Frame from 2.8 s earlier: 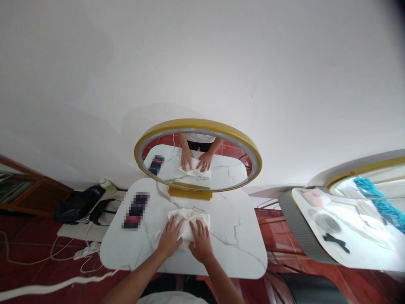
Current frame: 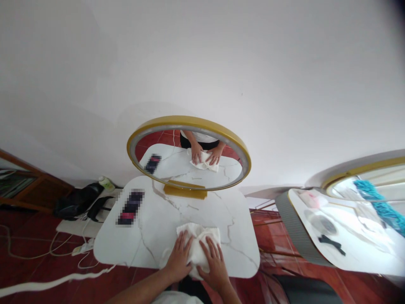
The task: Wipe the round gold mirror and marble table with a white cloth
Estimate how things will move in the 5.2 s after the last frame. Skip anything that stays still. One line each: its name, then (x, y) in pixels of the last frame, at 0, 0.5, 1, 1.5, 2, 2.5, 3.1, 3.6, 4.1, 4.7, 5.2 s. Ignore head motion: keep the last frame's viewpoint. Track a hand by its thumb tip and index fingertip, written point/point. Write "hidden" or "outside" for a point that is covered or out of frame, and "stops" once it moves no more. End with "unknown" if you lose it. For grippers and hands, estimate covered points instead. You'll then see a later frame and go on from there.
white cloth: (197, 245) (200, 228) (202, 214) (222, 249) (224, 238) (224, 204) (232, 202) (239, 239) (234, 255) (159, 240) (156, 215)
left hand: (188, 266)/(192, 237) (193, 247)/(196, 223) (197, 228)/(197, 209) (217, 270)/(217, 240) (218, 258)/(220, 231) (221, 216)/(219, 199) (232, 214)/(226, 198) (240, 260)/(236, 236) (233, 280)/(231, 250) (149, 249)/(158, 230) (150, 225)/(152, 212)
right hand: (200, 267)/(202, 242) (204, 247)/(205, 226) (204, 228)/(207, 210) (226, 270)/(227, 245) (228, 257)/(229, 236) (228, 215)/(228, 200) (237, 211)/(235, 198) (244, 255)/(244, 235) (239, 276)/(237, 250) (164, 258)/(168, 232) (153, 229)/(166, 215)

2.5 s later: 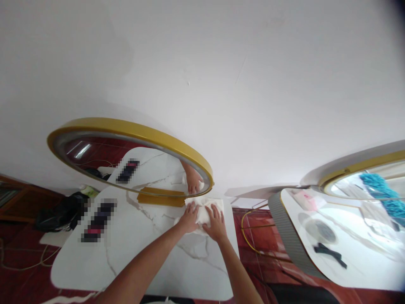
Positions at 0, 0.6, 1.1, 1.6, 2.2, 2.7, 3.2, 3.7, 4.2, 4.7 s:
white cloth: (203, 213) (212, 210) (217, 255) (209, 275) (123, 260) (122, 231) (127, 221) (123, 211) (120, 229) (121, 232)
left hand: (198, 227)/(198, 206) (210, 224)/(207, 205) (216, 280)/(215, 250) outside/(206, 269) (110, 272)/(121, 249) (113, 243)/(117, 227) (124, 216)/(126, 203) (126, 203)/(128, 192) (118, 224)/(121, 210) (118, 229)/(121, 213)
right hand: (207, 225)/(207, 207) (217, 220)/(216, 204) (220, 275)/(222, 249) (213, 301)/(213, 269) (126, 282)/(134, 250) (117, 248)/(135, 229) (115, 253)/(128, 227) (115, 237)/(126, 212) (112, 266)/(122, 235) (109, 275)/(123, 240)

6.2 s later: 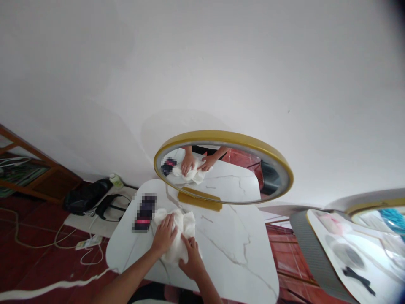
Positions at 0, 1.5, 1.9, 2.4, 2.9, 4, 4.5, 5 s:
white cloth: (177, 231) (133, 259) (133, 253) (139, 237) (146, 250) (190, 232) (192, 222) (179, 258)
left hand: (176, 228)/(174, 215) (116, 277)/(129, 249) (121, 265)/(132, 238) (127, 247)/(137, 224) (135, 261)/(144, 236) (179, 243)/(188, 223) (182, 234)/(188, 216) (167, 274)/(178, 247)
right hand: (185, 264)/(183, 235) (134, 284)/(134, 252) (137, 273)/(137, 243) (140, 254)/(141, 228) (148, 271)/(151, 243) (192, 247)/(194, 229) (193, 236)/(194, 219) (182, 282)/(184, 254)

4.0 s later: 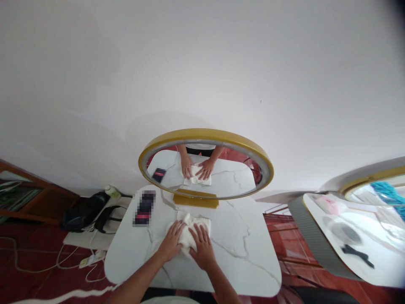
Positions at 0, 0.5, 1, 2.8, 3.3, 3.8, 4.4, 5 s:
white cloth: (188, 233) (189, 223) (179, 261) hidden (203, 226) (211, 254) (211, 229) (212, 255)
left hand: (177, 245)/(185, 225) (180, 236)/(185, 217) (167, 278)/(176, 250) unknown
right hand: (190, 248)/(191, 230) (191, 237)/(191, 220) (183, 284)/(183, 255) unknown

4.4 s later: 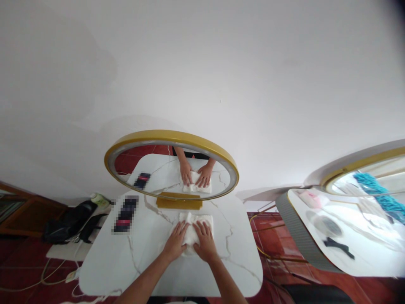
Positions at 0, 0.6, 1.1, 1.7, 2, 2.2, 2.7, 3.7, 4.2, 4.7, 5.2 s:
white cloth: (192, 231) (191, 257) (178, 232) (162, 265) (160, 255) (158, 238) (150, 242) (146, 250) (168, 252) (208, 239) (261, 200)
left hand: (183, 247)/(188, 225) (179, 280)/(188, 249) (169, 250)/(175, 228) (148, 291)/(159, 258) (147, 275)/(158, 247) (145, 256)/(154, 233) (137, 262)/(149, 236) (135, 268)/(148, 242) (158, 266)/(167, 241) (133, 193)/(135, 178) (116, 131)/(131, 133)
right hand: (197, 245)/(195, 225) (195, 279)/(195, 251) (183, 248)/(182, 228) (167, 290)/(167, 259) (163, 275)/(165, 247) (160, 255)/(161, 232) (152, 258)/(153, 235) (149, 269)/(152, 242) (164, 272)/(166, 240) (213, 245)/(222, 234) (253, 210)/(291, 197)

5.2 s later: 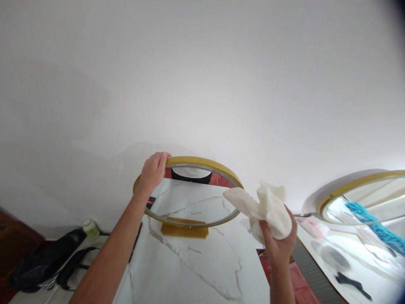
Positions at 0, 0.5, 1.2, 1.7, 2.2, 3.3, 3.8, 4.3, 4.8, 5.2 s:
white cloth: (267, 210) (206, 171) (188, 169) (214, 176) (182, 168) (205, 172) (179, 169) (209, 176) (191, 168) (195, 167)
right hand: (262, 218)/(287, 208) (206, 183)/(218, 163) (195, 178)/(196, 159) (218, 183)/(226, 169) (189, 176)/(189, 157) (207, 181)/(215, 164) (187, 177)/(184, 160) (210, 182)/(219, 167) (185, 177)/(199, 158) (198, 172)/(202, 158)

